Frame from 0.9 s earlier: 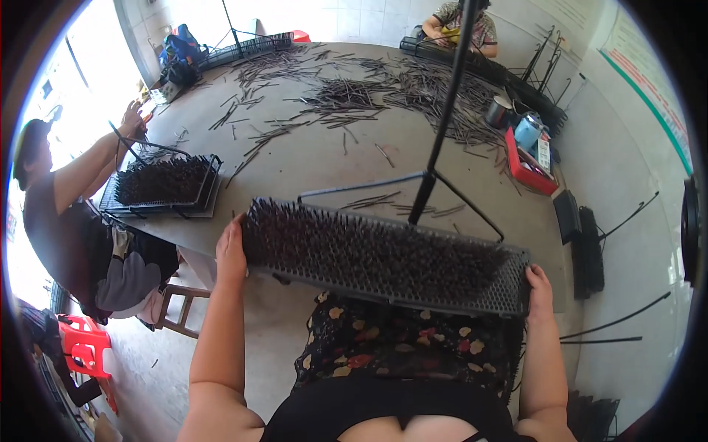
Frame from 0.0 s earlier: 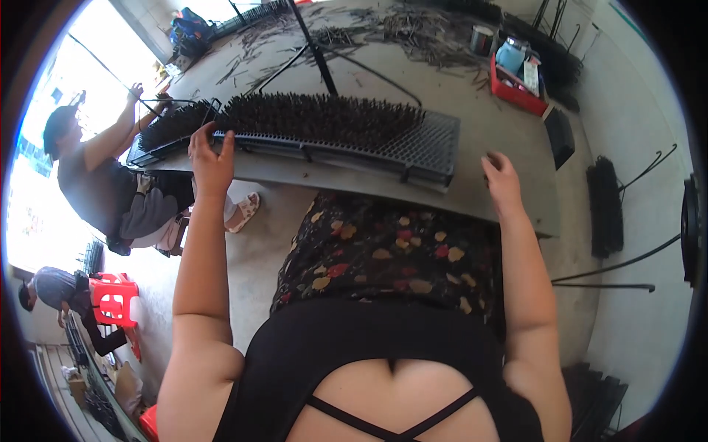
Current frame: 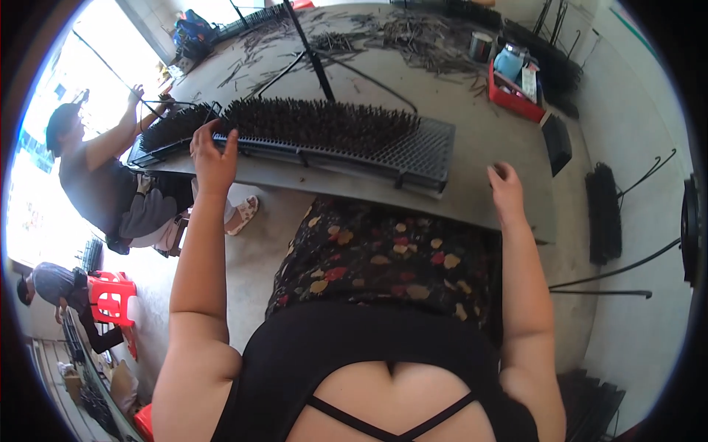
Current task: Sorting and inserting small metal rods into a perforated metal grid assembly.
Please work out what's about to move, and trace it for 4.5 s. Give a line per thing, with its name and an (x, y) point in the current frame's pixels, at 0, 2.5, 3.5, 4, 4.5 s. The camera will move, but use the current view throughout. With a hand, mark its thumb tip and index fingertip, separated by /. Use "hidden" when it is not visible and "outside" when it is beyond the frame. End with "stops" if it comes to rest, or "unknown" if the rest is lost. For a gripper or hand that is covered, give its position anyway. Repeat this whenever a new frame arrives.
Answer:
perforated metal grid rack with hook: (330, 141) (329, 176) stops
loose pile of thin metal rods: (332, 43) (332, 43) (339, 50) (339, 73) (348, 80)
left hand: (235, 133)/(220, 122) (231, 26)/(232, 30) (334, 64)/(337, 47) (342, 51)/(339, 54) (330, 50)/(336, 46)
right hand: (489, 167)/(496, 163) (507, 167)/(517, 153) (519, 178)/(527, 164) (520, 179)/(529, 166) (515, 171)/(526, 161)

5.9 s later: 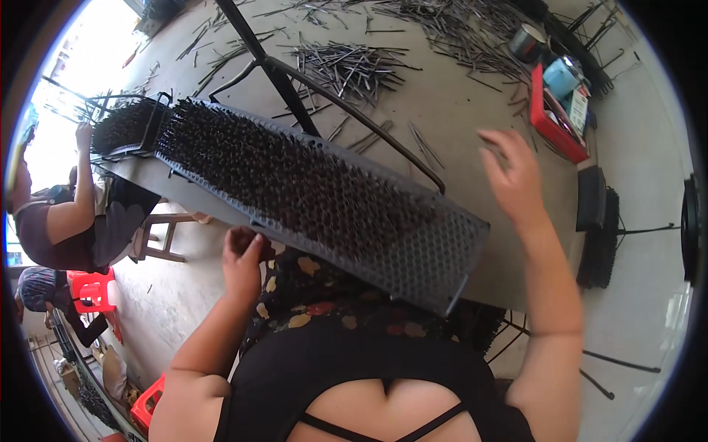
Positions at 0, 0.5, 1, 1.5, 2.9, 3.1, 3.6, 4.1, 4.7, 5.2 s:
loose pile of thin metal rods: (348, 69) (348, 69) (350, 61) (357, 77) (452, 134) stops
thick bundle of thin metal rods: hidden hidden hidden hidden hidden hidden hidden (497, 72) (471, 98) (555, 153)
left hand: (260, 234)/(253, 228) (271, 247)/(247, 222) (276, 240)/(258, 220) (275, 244)/(259, 221) (267, 229)/(250, 209) (263, 227)/(247, 210) (270, 228)/(257, 211) (278, 229)/(264, 210) (263, 227)/(249, 209) (260, 232)/(241, 208)
right hand: (482, 158)/(481, 140) (356, 124)/(342, 116) (313, 115)/(296, 108) (318, 57)/(339, 28) (455, 92)/(458, 76) (467, 144)/(462, 103) (468, 133)/(466, 110) (489, 81)/(483, 60) (493, 112)/(457, 61) (541, 134)/(550, 116)

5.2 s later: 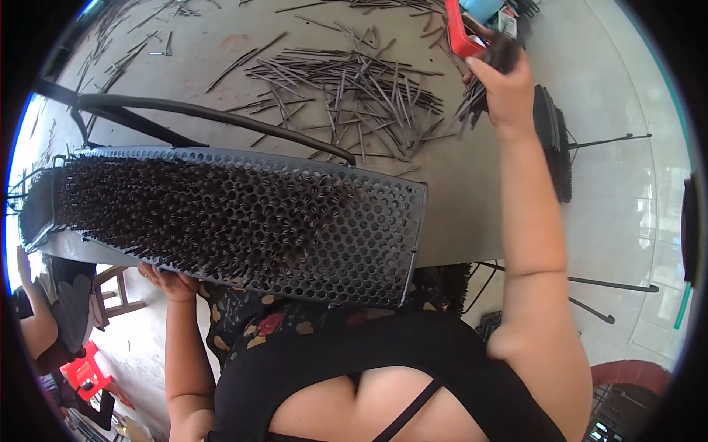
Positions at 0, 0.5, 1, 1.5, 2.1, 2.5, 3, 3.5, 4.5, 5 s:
thick bundle of thin metal rods: (489, 77) (495, 93) (487, 85) (481, 93) (380, 338) (343, 366) (373, 289) (374, 275) (321, 297) (318, 298)
small bunch of thin metal rods: hidden hidden hidden hidden hidden hidden hidden hidden (448, 169) (426, 166)
left hand: (184, 264)/(155, 248) (184, 257)/(147, 240) (186, 264)/(157, 258) (184, 254)/(167, 249) (391, 362)/(376, 309) (361, 370)/(373, 348) (384, 320)/(375, 296) (378, 300)/(368, 274) (346, 306)/(344, 301) (343, 306)/(341, 301)
right hand: (467, 58)/(475, 37) (475, 76)/(504, 58) (470, 74)/(491, 60) (481, 76)/(486, 73) (362, 349)/(364, 324) (340, 377)/(328, 370) (389, 284)/(383, 251) (389, 284)/(382, 244) (454, 164)/(463, 154) (451, 155)/(459, 143)

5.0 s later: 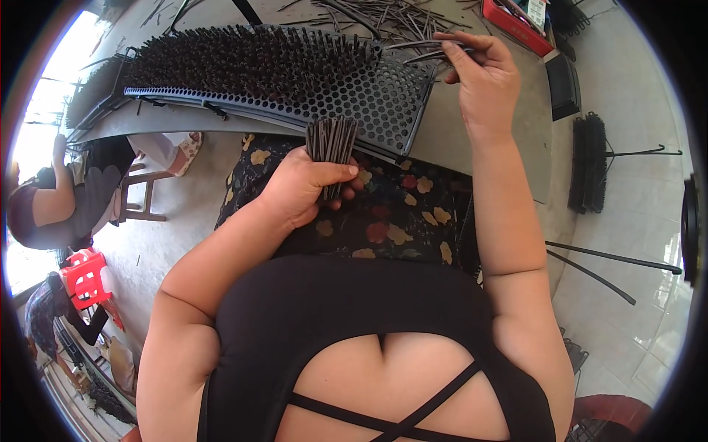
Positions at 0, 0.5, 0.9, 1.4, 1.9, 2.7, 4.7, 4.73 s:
small bunch of thin metal rods: (434, 50) (432, 55) (431, 55) (430, 56) (434, 52) (408, 38) (470, 61) (469, 62)
right hand: (452, 41)/(459, 36) (444, 49)/(450, 42) (440, 50)/(443, 43) (450, 46)/(454, 40) (448, 39)/(451, 36) (408, 38)/(401, 25) (479, 54)/(487, 49) (478, 53)/(486, 48)

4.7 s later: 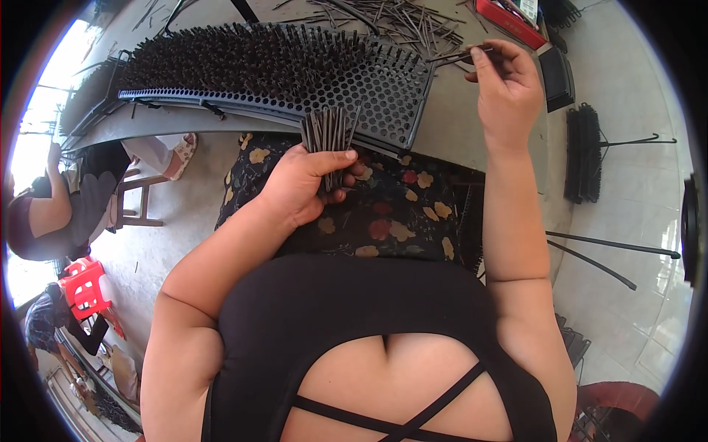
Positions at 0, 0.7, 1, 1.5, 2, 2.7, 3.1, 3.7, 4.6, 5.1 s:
small bunch of thin metal rods: (467, 56) (443, 53) (458, 73) (418, 27) (399, 61) (436, 35) (406, 53) hidden hidden hidden
left hand: (350, 152)/(351, 153) (351, 155)/(349, 156) (350, 157)/(347, 156) (351, 158)/(347, 158) (354, 160)/(350, 156) (350, 155)/(354, 152) (347, 157)/(357, 149) (363, 152)/(363, 144) (359, 153)/(358, 154) (358, 153)/(358, 154)
right hand: (476, 48)/(484, 43) (440, 52)/(436, 37) (449, 66)/(444, 49) (406, 26)/(415, 15) (384, 65)/(384, 52) (430, 38)/(439, 27) (405, 48)/(405, 41) (378, 119)/(382, 103) (433, 54)/(443, 49) (421, 51)/(425, 42)

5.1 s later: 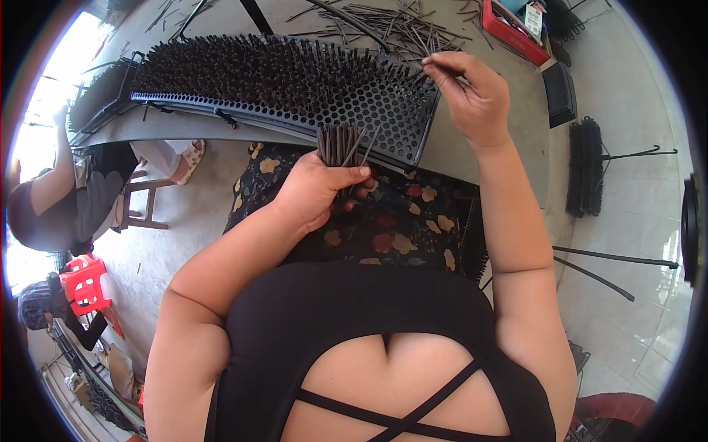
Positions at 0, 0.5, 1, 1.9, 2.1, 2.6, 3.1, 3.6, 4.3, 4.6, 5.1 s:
right hand: (429, 71)/(432, 61) (394, 128)/(393, 103) (456, 62)/(472, 53) (442, 70)/(449, 61) (424, 103)/(429, 88) (470, 73)/(480, 68) (447, 82)/(452, 76) (381, 136)/(382, 117) (432, 62)/(435, 58) (403, 68)/(404, 59) (393, 56)/(389, 46)

